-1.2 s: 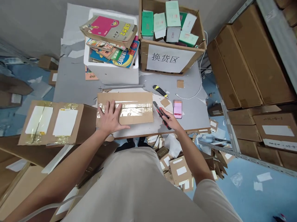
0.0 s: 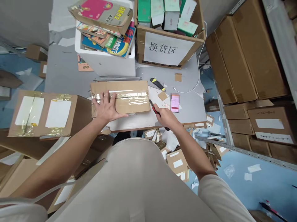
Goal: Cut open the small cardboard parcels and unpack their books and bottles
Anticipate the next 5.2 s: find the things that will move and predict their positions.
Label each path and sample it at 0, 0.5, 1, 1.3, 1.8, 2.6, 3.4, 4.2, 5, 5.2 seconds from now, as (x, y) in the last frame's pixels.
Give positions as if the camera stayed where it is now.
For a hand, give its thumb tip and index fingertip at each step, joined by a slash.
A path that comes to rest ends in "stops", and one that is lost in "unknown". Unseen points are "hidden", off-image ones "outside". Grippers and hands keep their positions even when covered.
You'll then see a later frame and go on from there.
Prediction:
taped cardboard parcel: (121, 97) (121, 98) (121, 98) (117, 101) (116, 102) (118, 99) (120, 97) (118, 98) stops
red and black utility knife: (156, 112) (163, 116) (145, 120) (136, 103) (138, 118) (148, 101) (154, 106) (155, 109) (162, 120) (158, 116)
left hand: (129, 114)/(114, 93) (127, 113)/(115, 93) (96, 86)/(98, 80) (91, 105)/(94, 105) (100, 114)/(97, 104) (91, 103)/(88, 98) (120, 116)/(109, 94) (121, 115)/(110, 94) (117, 114)/(108, 96) (112, 110)/(107, 98)
right hand: (158, 113)/(156, 102) (163, 121)/(162, 109) (143, 120)/(147, 117) (135, 102)/(141, 100) (139, 117)/(144, 114) (148, 99)/(152, 97) (153, 107)/(155, 97) (154, 114)/(152, 102) (161, 120)/(167, 110) (158, 117)/(159, 111)

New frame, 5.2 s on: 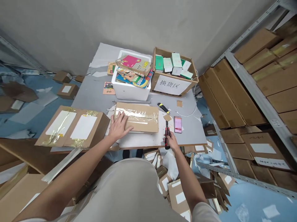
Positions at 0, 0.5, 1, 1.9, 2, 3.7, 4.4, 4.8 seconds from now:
red and black utility knife: (167, 134) (161, 129) stops
green and white product box: hidden hidden hidden (137, 114) (137, 114) (137, 114) (137, 114) (144, 112)
left hand: (132, 127)/(128, 116) (130, 134)/(131, 125) (129, 133)/(131, 126) (122, 133)/(123, 111) (116, 132)/(119, 108) (136, 126)/(133, 115) (126, 128)/(119, 112) (125, 127)/(125, 124)
right hand: (166, 135)/(167, 130) (162, 130)/(162, 128) (148, 118)/(150, 106) (151, 105)/(148, 99) (147, 116)/(143, 108) (159, 113)/(158, 109) (144, 113)/(142, 112) (129, 115)/(125, 111)

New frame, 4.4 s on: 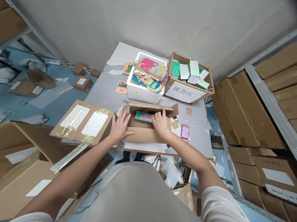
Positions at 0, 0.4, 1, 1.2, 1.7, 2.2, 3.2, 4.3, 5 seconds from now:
taped cardboard parcel: (147, 123) (135, 112) (146, 111) (152, 121) (147, 125) stops
green and white product box: (144, 117) (153, 116) (165, 121) (152, 140) (145, 141) (145, 140) (148, 140) (145, 143) (147, 144)
cream white bottle: hidden hidden hidden hidden hidden hidden hidden (145, 141) (158, 136)
left hand: (135, 131)/(130, 114) (134, 130)/(134, 127) (140, 118)/(138, 115) (138, 122)/(137, 115) (143, 148)/(144, 134) (142, 148)/(142, 135) (141, 146)/(145, 135) (146, 146)/(147, 133) (149, 153)/(145, 129)
right hand: (155, 119)/(152, 117) (138, 117)/(135, 112) (163, 134)/(170, 127) (152, 147)/(153, 143) (144, 153)/(144, 141) (148, 145)/(147, 139) (151, 145)/(146, 142) (144, 143)/(148, 137) (172, 129)/(174, 124)

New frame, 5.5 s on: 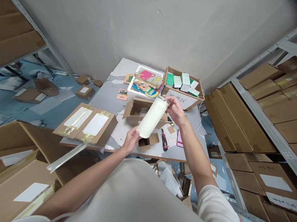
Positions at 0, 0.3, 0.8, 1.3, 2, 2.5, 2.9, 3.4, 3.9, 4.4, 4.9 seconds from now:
cream white bottle: (153, 117) (153, 117) (154, 117) (152, 117) (151, 122) (158, 126) (152, 136) (142, 140) (143, 140) hidden hidden
left hand: (139, 131)/(144, 126) (138, 129)/(146, 128) (140, 131)/(145, 128) (144, 133)/(143, 124) (133, 128)/(145, 129) (144, 150)/(144, 132) (144, 149)/(143, 132) (143, 147)/(143, 132) (142, 147)/(141, 131) (143, 145)/(143, 136) (143, 147)/(141, 132)
right hand: (170, 105)/(166, 100) (166, 104)/(166, 101) (169, 109)/(166, 100) (160, 108)/(162, 101) (164, 109)/(159, 101) (169, 131)/(172, 116) (158, 144)/(160, 131) (144, 148)/(140, 139) (148, 151)/(156, 132) (158, 140)/(167, 136) (141, 148)/(139, 139)

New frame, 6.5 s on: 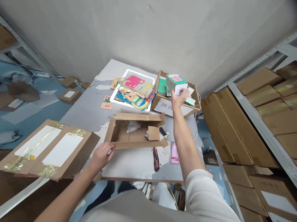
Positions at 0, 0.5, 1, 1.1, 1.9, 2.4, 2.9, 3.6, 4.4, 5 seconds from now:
taped cardboard parcel: (137, 131) (136, 132) (138, 128) (136, 132) (128, 143) (134, 143) outside hidden hidden hidden
green and white product box: (176, 85) (164, 83) stops
small labelled cardboard parcel: (67, 153) (67, 153) (67, 153) (67, 153) (67, 153) (67, 153) (67, 153) (67, 153) (67, 154) (128, 154)
left hand: (114, 149)/(117, 149) (115, 147)/(118, 142) (120, 148)/(115, 137) (117, 148)/(111, 138) (108, 156)/(106, 149) (105, 157)/(107, 151) outside/(190, 198) (166, 190)/(166, 183) (24, 176)/(46, 164) (114, 160)/(110, 145)
right hand: (175, 91)/(179, 90) (164, 94)/(168, 90) (151, 147)/(155, 137) (151, 149)/(155, 141) (153, 162)/(143, 162) (156, 188)/(154, 177) outside outside (88, 140)/(97, 134) (138, 172)/(144, 162)

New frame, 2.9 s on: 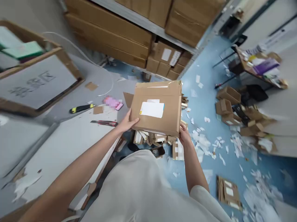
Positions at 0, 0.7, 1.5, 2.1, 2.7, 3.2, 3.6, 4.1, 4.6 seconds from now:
small labelled cardboard parcel: outside outside outside (67, 162) (75, 158) (70, 158) (76, 157) (69, 158) (63, 160)
left hand: (137, 119)/(130, 109) (117, 125)/(117, 123) outside (61, 181)/(44, 186) (75, 177)/(75, 177) (67, 177)/(60, 178) (76, 183)/(65, 181) (67, 183)/(71, 179) (52, 182)/(60, 184)
right hand: (177, 126)/(177, 124) (150, 123)/(149, 120) outside/(2, 216) (91, 150)/(90, 141) (99, 146)/(93, 139) (89, 143)/(88, 139) (102, 140)/(97, 136) (96, 145)/(96, 143) (81, 140)/(89, 140)

